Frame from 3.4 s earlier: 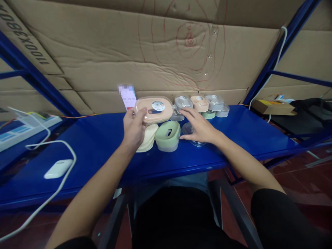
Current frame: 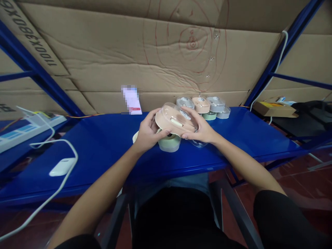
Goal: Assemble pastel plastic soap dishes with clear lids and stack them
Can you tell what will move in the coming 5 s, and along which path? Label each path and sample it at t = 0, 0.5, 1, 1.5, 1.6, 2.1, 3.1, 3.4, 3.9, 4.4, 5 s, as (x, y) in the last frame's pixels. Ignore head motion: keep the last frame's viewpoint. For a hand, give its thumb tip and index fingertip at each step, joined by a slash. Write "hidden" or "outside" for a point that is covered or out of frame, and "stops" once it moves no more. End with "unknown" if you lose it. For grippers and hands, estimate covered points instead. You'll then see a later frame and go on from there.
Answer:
pink soap dish with clear lid: (176, 120) (176, 120) (197, 85) (192, 94) (192, 94) (195, 96) stops
green soap dish: (170, 141) (170, 141) (170, 141) (170, 141) (170, 141) (170, 141) (170, 141) (172, 131) (172, 120) (177, 125) (178, 132)
clear plastic lid: (199, 142) (199, 142) (199, 142) (199, 142) (199, 142) (199, 142) (195, 130) (194, 129) (191, 129) (205, 110) (184, 127)
left hand: (173, 130)/(164, 110) (169, 127)/(164, 111) (172, 128)/(167, 118) (171, 128)/(169, 123) (171, 128)/(169, 123) (153, 123)/(145, 117) (177, 135)/(164, 124) (177, 140)/(167, 128) (175, 132)/(164, 114) (179, 141)/(168, 114) (180, 140)/(173, 119)
right hand: (181, 140)/(178, 107) (183, 133)/(177, 108) (193, 95)/(201, 80) (189, 96)/(199, 91) (188, 96)/(200, 91) (198, 99)/(200, 102) (189, 139)/(192, 122) (187, 139)/(192, 120) (192, 140)/(188, 120) (202, 125)/(197, 103) (188, 144)/(174, 117)

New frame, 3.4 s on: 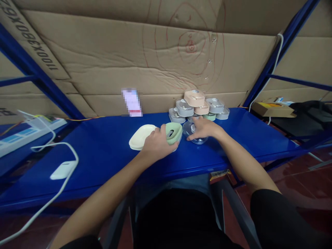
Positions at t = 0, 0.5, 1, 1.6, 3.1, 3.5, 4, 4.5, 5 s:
green soap dish: (172, 133) (172, 121) (177, 126) (178, 134) (185, 114) (180, 130) (178, 133) stops
clear plastic lid: (194, 130) (191, 130) (206, 111) (184, 128) (190, 112) (182, 126) (179, 129) stops
cream soap dish tray: (141, 136) (141, 136) (141, 136) (141, 136) (170, 132) (175, 141) (175, 144) stops
left hand: (177, 142)/(167, 129) (175, 133)/(164, 116) (179, 142)/(168, 116) (180, 141)/(173, 120) (169, 145)/(166, 121) (177, 148)/(171, 121) (177, 149)/(171, 120) (177, 148)/(172, 120) (174, 149)/(171, 121)
right hand: (188, 141)/(192, 122) (192, 141)/(188, 122) (202, 126)/(197, 104) (188, 145)/(174, 119) (186, 131)/(185, 100) (186, 144)/(176, 114) (184, 146)/(172, 120) (184, 146)/(170, 121) (183, 146)/(170, 122)

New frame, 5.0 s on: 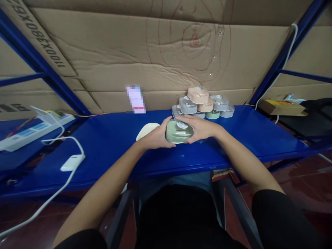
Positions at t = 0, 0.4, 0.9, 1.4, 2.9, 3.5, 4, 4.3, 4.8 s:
green soap dish: (179, 131) (179, 129) (176, 116) (176, 117) (216, 89) (214, 94) stops
clear plastic lid: (181, 127) (181, 125) (181, 113) (180, 114) (217, 86) (215, 90) stops
cream soap dish tray: (177, 142) (175, 139) (171, 121) (171, 123) hidden hidden hidden hidden hidden
left hand: (176, 146)/(174, 118) (177, 142)/(172, 114) (175, 126)/(175, 113) (175, 127)/(171, 110) (170, 122)/(166, 119) (171, 123)/(168, 121) (170, 124)/(168, 122) stops
right hand: (185, 143)/(172, 119) (186, 140)/(173, 115) (179, 129)/(177, 101) (174, 133)/(175, 103) (210, 94)/(220, 85) (218, 87)/(220, 88) (213, 90)/(215, 87) (211, 93)/(215, 87) (211, 92)/(213, 88)

